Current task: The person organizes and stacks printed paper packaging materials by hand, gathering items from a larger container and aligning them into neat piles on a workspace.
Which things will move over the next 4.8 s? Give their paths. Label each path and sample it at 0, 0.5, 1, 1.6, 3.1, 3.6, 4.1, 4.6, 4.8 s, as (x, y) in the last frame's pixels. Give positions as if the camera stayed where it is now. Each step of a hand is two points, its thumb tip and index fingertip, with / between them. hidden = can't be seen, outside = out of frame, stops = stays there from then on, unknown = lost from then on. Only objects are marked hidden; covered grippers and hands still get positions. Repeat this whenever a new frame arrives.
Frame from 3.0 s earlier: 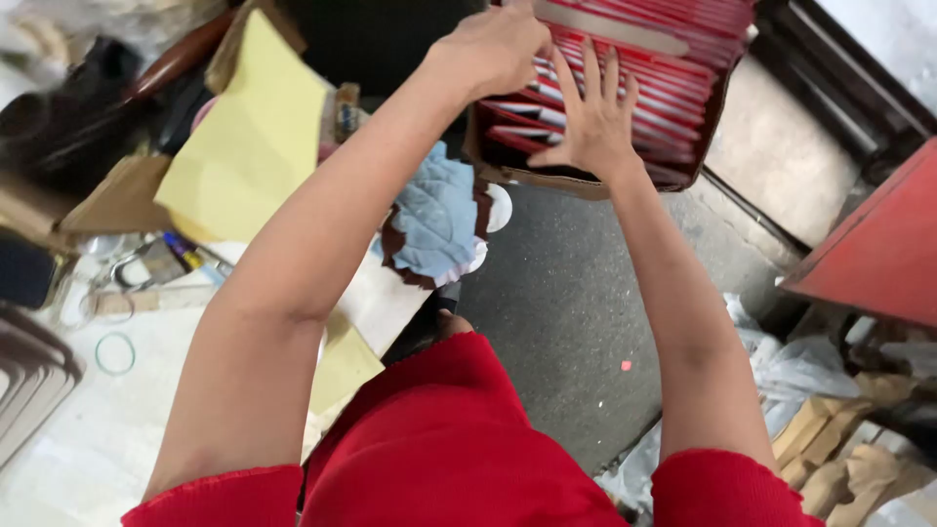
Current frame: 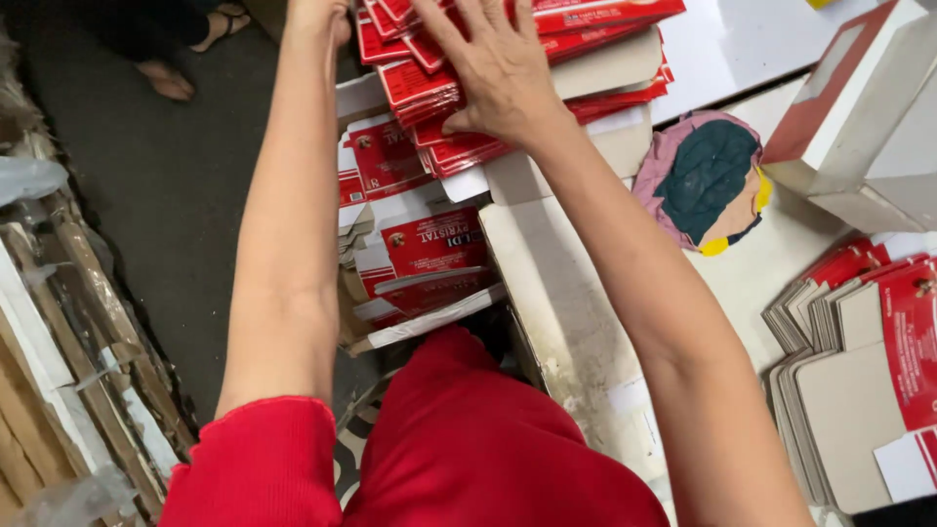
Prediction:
bundle of flat red printed cartons: (505, 29) (499, 25) (503, 66) (768, 374) (738, 371) (724, 367) (730, 369) (706, 369) (685, 375)
right hand: (450, 130)/outside (446, 68)/outside (453, 159)/(465, 93) (844, 452)/(877, 446) (751, 506)/(779, 480) (744, 509)/(761, 473) (749, 506)/(777, 482) (710, 512)/(729, 484) (725, 517)/(727, 489)

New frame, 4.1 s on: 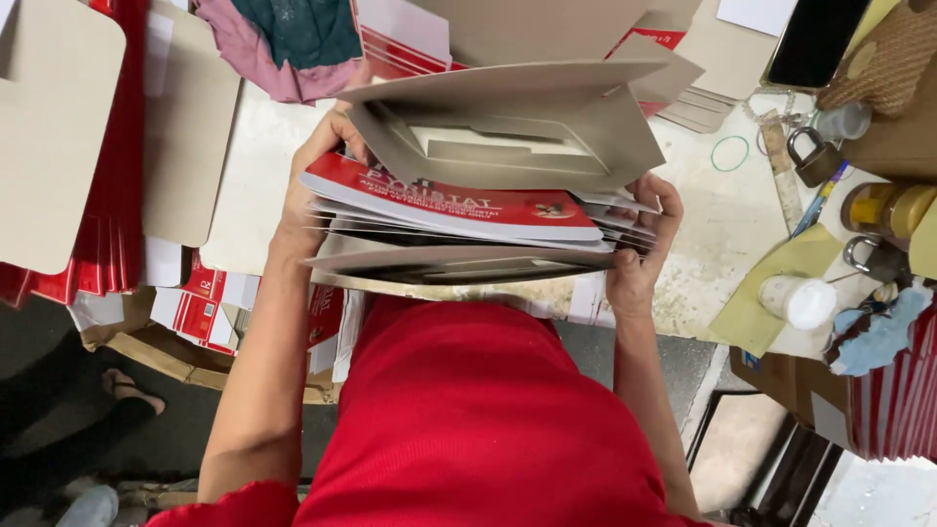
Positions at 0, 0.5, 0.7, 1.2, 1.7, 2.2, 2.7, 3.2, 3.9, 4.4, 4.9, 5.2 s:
bundle of flat red printed cartons: (483, 176) (474, 196) (477, 215) (488, 211) (493, 220) (489, 203) (477, 189) (482, 205) (478, 214) (481, 215) (488, 169) (501, 117)
left hand: (352, 151)/(356, 159) (321, 185)/(350, 137) (344, 213)/(338, 169) (349, 238)/(349, 173) (369, 182)/(328, 122) (337, 163)/(358, 125) (316, 221)/(334, 179) (326, 232)/(337, 186) (341, 237)/(345, 181) (358, 249)/(316, 174) (392, 222)/(355, 156) (404, 56)/outside
right hand: (627, 259)/(660, 180) (619, 287)/(641, 218) (634, 276)/(646, 221) (637, 311)/(642, 232) (718, 263)/(680, 199) (617, 203)/(635, 177) (626, 265)/(623, 248) (624, 265)/(619, 257) (634, 245)/(632, 214) (624, 250)/(624, 253) (678, 198)/(704, 160) (642, 86)/(710, 53)

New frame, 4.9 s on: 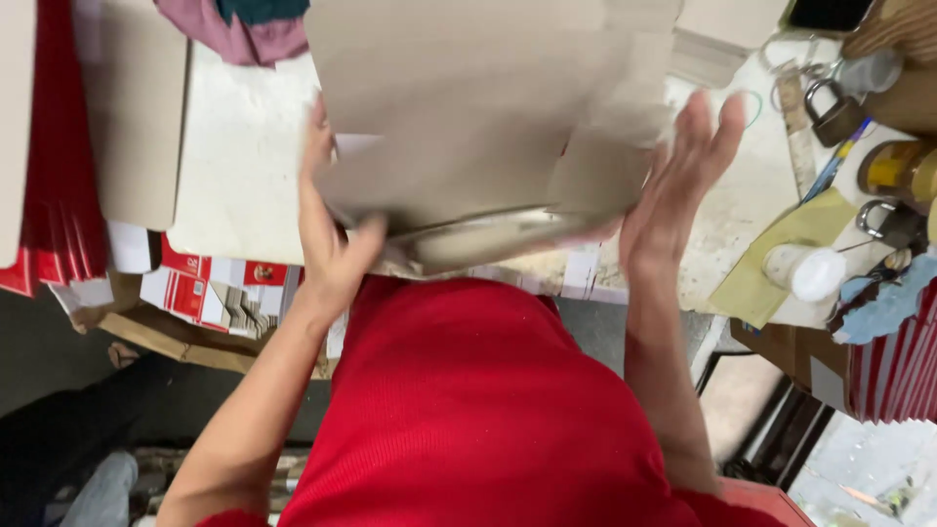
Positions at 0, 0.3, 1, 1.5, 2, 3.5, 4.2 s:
bundle of flat red printed cartons: (483, 132) (505, 72) (701, 324) outside outside (837, 391) (862, 424)
left hand: (374, 197)/(330, 121) outside (446, 272)/(454, 186) (759, 358)/(769, 324) (805, 503)/outside (829, 354)/(838, 354) (760, 349)/(798, 345)
right hand: (705, 159)/(738, 111) (666, 23)/outside (628, 292)/(696, 263) (890, 518)/(906, 486) (732, 474)/(745, 468) (738, 370)/(720, 345) (765, 407)/(744, 378)

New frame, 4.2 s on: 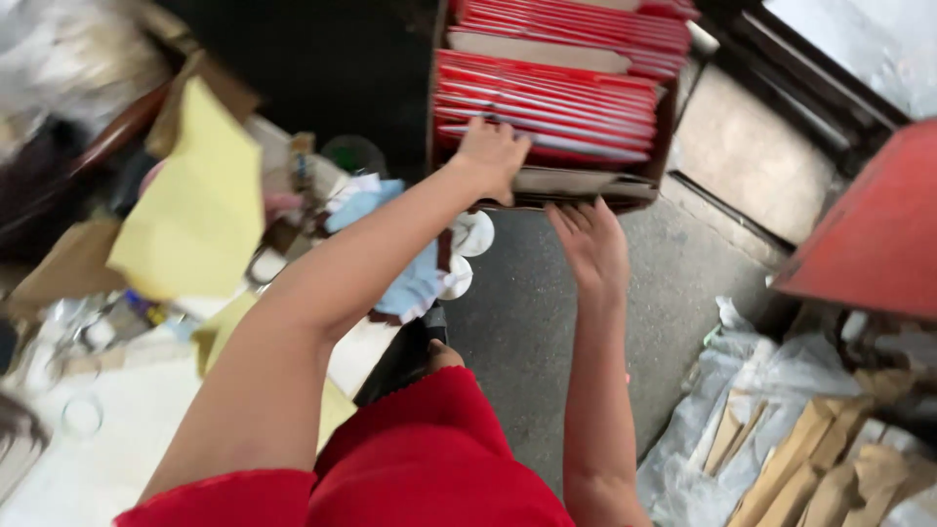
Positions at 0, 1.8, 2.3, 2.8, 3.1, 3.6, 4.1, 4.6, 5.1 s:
bundle of flat red printed cartons: (564, 179) hidden hidden hidden hidden (177, 293) stops
left hand: (507, 198)/(520, 138) outside outside outside outside outside outside outside outside
right hand: (602, 198)/(572, 195) outside outside outside outside (45, 454)/(68, 425) (18, 503)/(55, 431) (95, 459)/(102, 409) (79, 479)/(95, 442)

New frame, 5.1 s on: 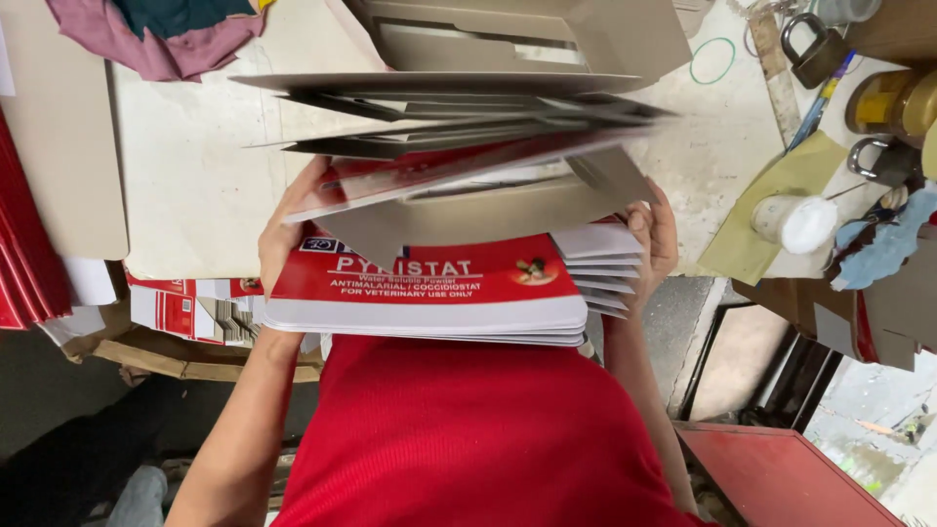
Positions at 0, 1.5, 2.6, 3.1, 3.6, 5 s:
bundle of flat red printed cartons: (454, 205) (444, 214) (432, 202) (440, 184) (426, 105) (574, 294)
left hand: (317, 206)/(315, 160) (275, 248)/(322, 257) (228, 292)/(280, 216) (238, 315)/(217, 207) (289, 130)/(230, 72) (483, 285)/(474, 246)
right hand: (637, 214)/(640, 197) (618, 232)/(648, 190) (610, 235)/(652, 184) (649, 242)/(684, 181) (626, 35)/outside (736, 354)/(767, 311)

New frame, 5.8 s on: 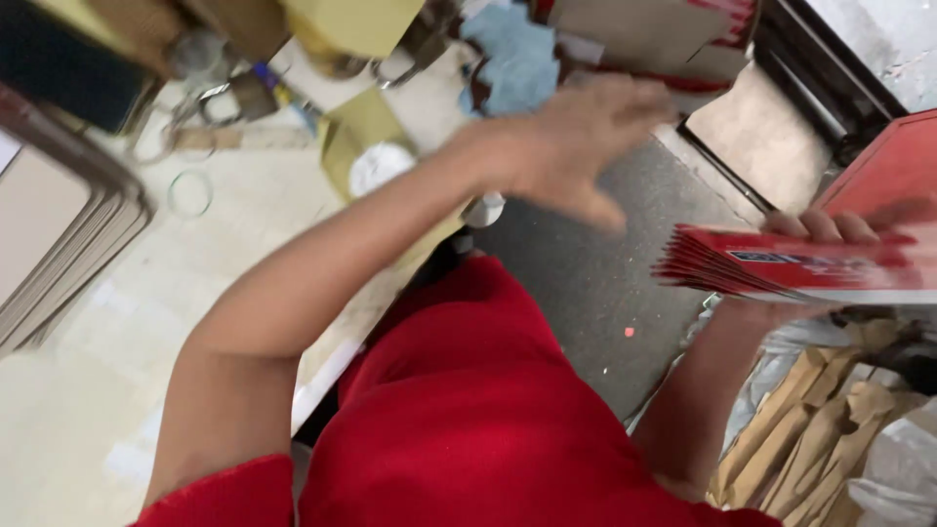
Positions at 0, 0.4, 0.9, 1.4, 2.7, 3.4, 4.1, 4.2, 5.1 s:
bundle of flat red printed cartons: (805, 263) (800, 312) (670, 204) (635, 54) (621, 31) stops
bundle of flat red printed cartons: hidden (608, 15) (589, 31) hidden hidden hidden hidden hidden hidden
left hand: (615, 219)/(670, 95) (551, 56)/outside (535, 53)/(550, 41) outside (384, 88)/(386, 36) unknown
right hand: (871, 270)/(856, 258) (801, 340)/(850, 327) (701, 227)/(718, 189) (635, 76)/(634, 25) (572, 85)/(568, 65) (145, 346)/(122, 342) (149, 331)/(131, 318) (117, 342)/(94, 323) outside

